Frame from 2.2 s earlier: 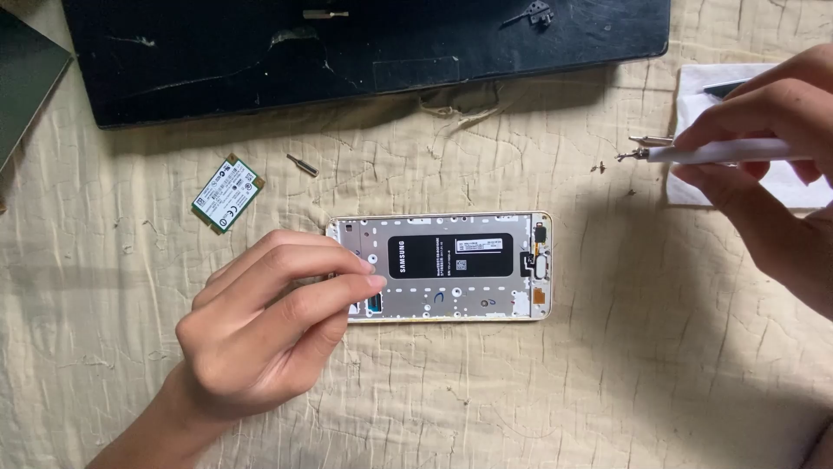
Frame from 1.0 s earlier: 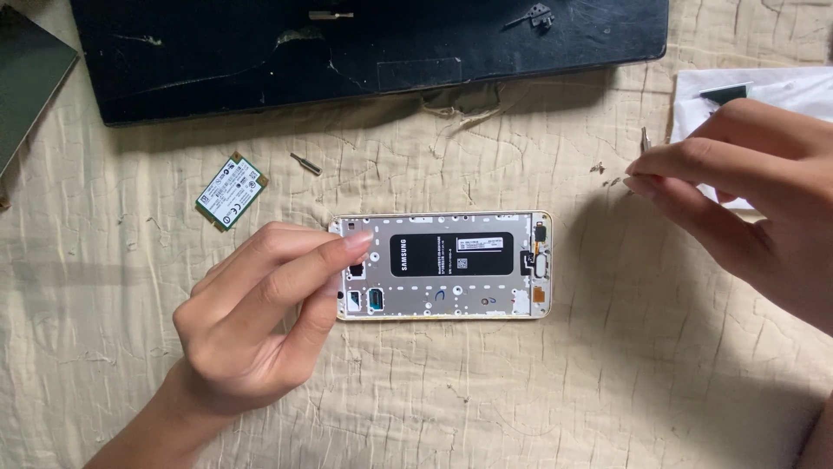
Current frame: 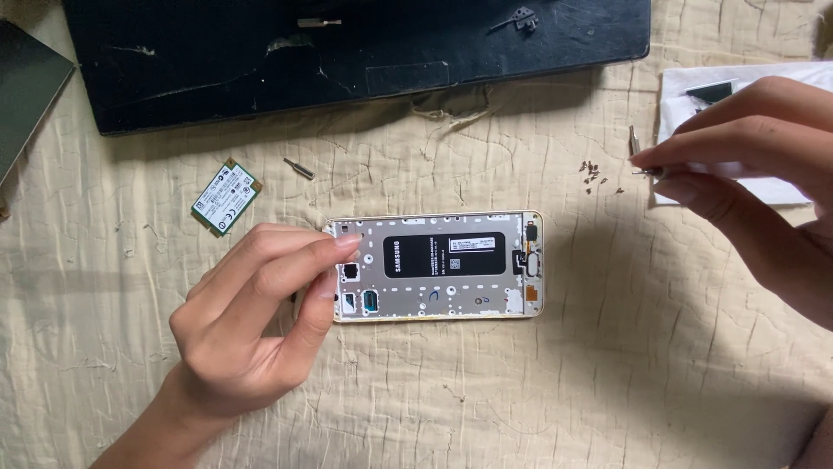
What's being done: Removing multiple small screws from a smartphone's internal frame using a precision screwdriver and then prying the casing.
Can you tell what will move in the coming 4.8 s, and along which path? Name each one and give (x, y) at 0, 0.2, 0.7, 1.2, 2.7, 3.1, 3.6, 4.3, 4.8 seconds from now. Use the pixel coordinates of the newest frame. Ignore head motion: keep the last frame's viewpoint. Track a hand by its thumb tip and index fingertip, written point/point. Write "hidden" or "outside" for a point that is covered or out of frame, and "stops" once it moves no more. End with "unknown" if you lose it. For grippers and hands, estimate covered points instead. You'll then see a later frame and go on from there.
white precision screwdriver: (729, 171) (721, 171) (701, 195) (703, 181) (723, 164) (715, 188) (718, 217) (719, 191) (704, 201)
right hand: (661, 178)/(639, 154) (659, 178)/(642, 167) (639, 184)/(635, 185) (641, 177)/(650, 182) (665, 162)/(654, 149) (660, 201)/(644, 175) (656, 232)/(635, 203) (659, 196)/(645, 186) (649, 204)/(628, 197)

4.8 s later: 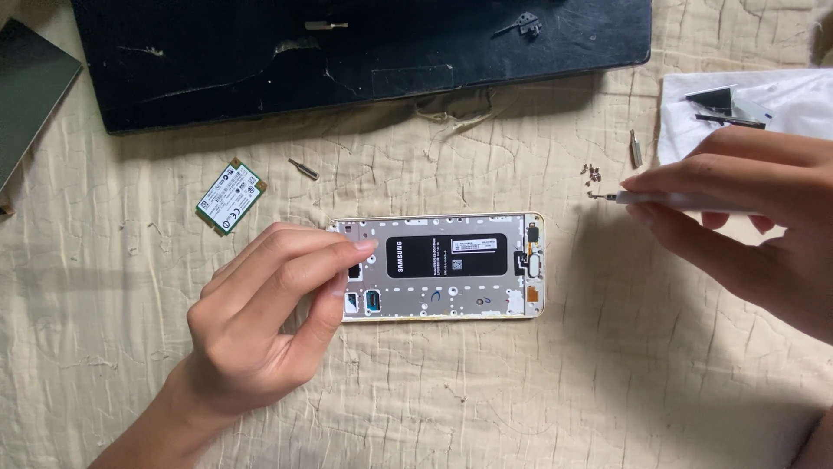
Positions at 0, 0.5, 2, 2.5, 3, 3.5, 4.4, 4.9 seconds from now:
white precision screwdriver: (703, 202) (690, 194) (676, 189) (680, 190) (671, 202) (677, 198) (672, 201) (672, 206)
bunch of tiny screws: (592, 175) (591, 174) (585, 174) (591, 172) (579, 192) (588, 183) (581, 190) (578, 195)
right hand: (648, 205)/(627, 198) (637, 197)/(622, 181) (618, 185)/(611, 172) (635, 190)/(623, 170) (617, 205)/(603, 192) (630, 203)/(619, 180) (622, 201)/(611, 190) (613, 206)/(602, 195)

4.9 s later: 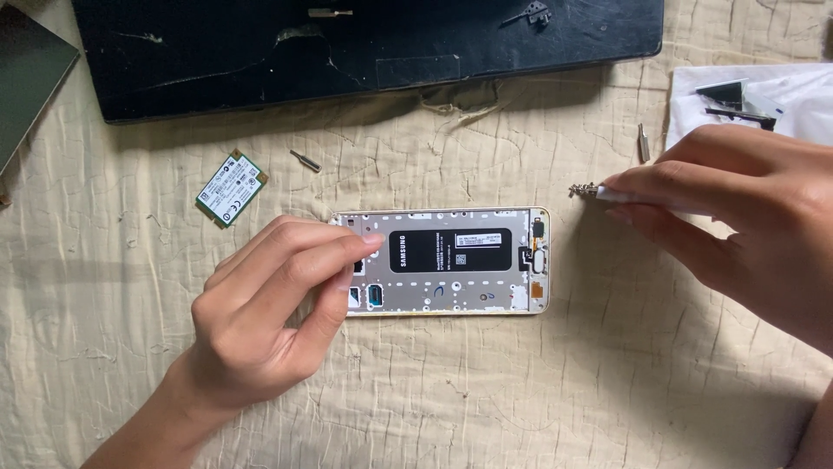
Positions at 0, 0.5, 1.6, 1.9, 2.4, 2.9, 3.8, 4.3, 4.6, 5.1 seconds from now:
white precision screwdriver: (677, 203) (676, 206) (687, 186) (685, 190) (671, 194) (697, 179) (702, 187) (734, 196) (700, 180) (721, 178)
bunch of tiny screws: (582, 191) (582, 195) (599, 174) (597, 178) (579, 192) (599, 182) (592, 178) (601, 182) (600, 189) (600, 189)
right hand: (616, 203)/(605, 192) (622, 205)/(609, 194) (652, 184)/(625, 157) (660, 183)/(629, 166) (632, 199)/(618, 177) (643, 180)/(652, 165) (619, 197)/(645, 171) (659, 183)/(707, 187) (616, 179)/(652, 176) (660, 172)/(692, 158)

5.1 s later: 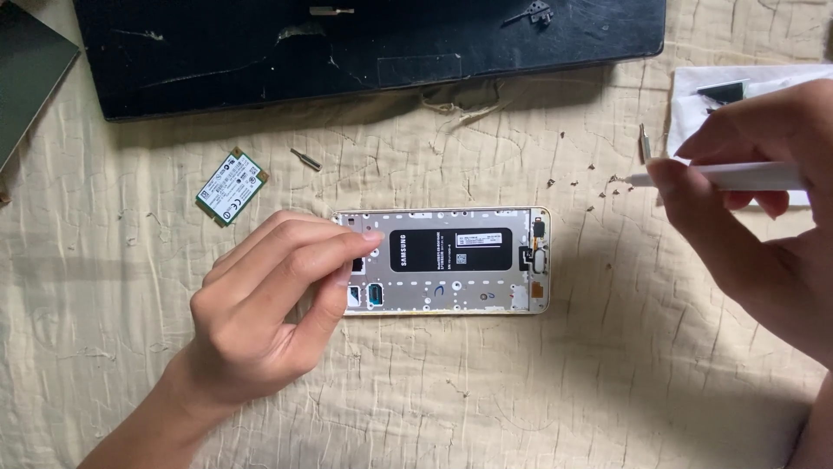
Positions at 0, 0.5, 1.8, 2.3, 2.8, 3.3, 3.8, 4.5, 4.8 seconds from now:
white precision screwdriver: (722, 177) (678, 188) (699, 179) (724, 209) (670, 239) (675, 218) (696, 229) (692, 236) (675, 248)
bunch of tiny screws: (608, 186) (584, 182) (595, 185) (628, 227) (578, 256) (580, 242) (600, 247) (596, 248) (583, 258)
right hand: (661, 170)/(694, 157) (621, 168)/(623, 164) (646, 173)/(658, 185) (670, 215)/(687, 227) (613, 241)/(629, 258) (623, 223)/(631, 230) (637, 236)/(653, 243) (632, 238)/(648, 248) (620, 248)/(632, 259)

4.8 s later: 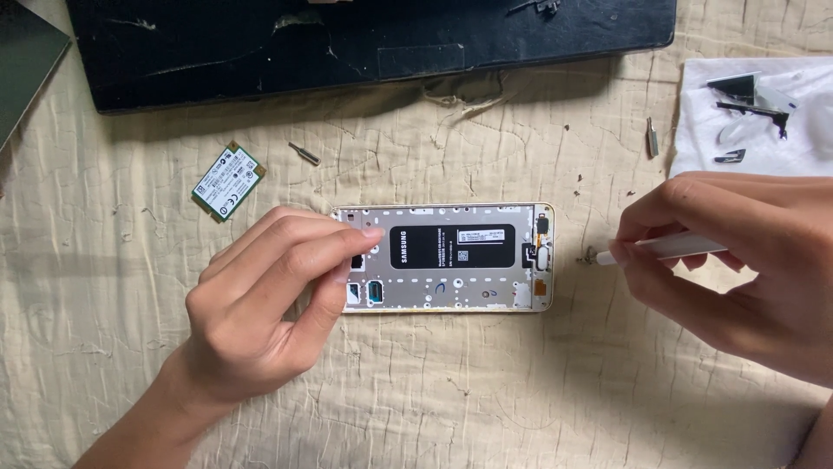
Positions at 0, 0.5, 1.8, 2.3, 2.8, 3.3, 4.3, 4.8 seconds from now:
white precision screwdriver: (683, 245) (702, 205) (689, 237) (688, 215) (715, 186) (715, 194) (703, 188) (688, 184)
bunch of tiny screws: (588, 255) (598, 224) (589, 250) (585, 229) (610, 203) (611, 208) (600, 201) (584, 191)
right hand: (626, 245)/(639, 256) (643, 211)/(653, 214) (628, 241)/(643, 244) (632, 215)/(641, 222) (661, 187)/(674, 189) (659, 197)/(674, 203) (644, 187)/(660, 189) (626, 179)/(640, 181)

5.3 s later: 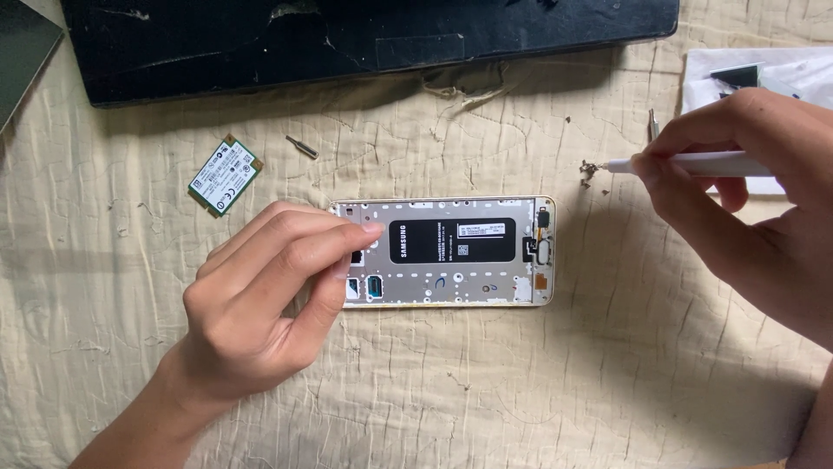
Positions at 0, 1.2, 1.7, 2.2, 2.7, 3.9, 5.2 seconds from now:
white precision screwdriver: (696, 164) (692, 153) (680, 131) (687, 145) (693, 158) (702, 179) (700, 174)
bunch of tiny screws: (588, 169) (586, 151) (576, 117) (582, 132) (588, 151) (596, 175) (594, 173)
right hand: (646, 161)/(657, 160) (635, 149)/(642, 141) (638, 116)/(624, 112) (645, 125)/(639, 130) (645, 143)/(645, 149) (662, 171)/(659, 182) (657, 164)/(652, 171)

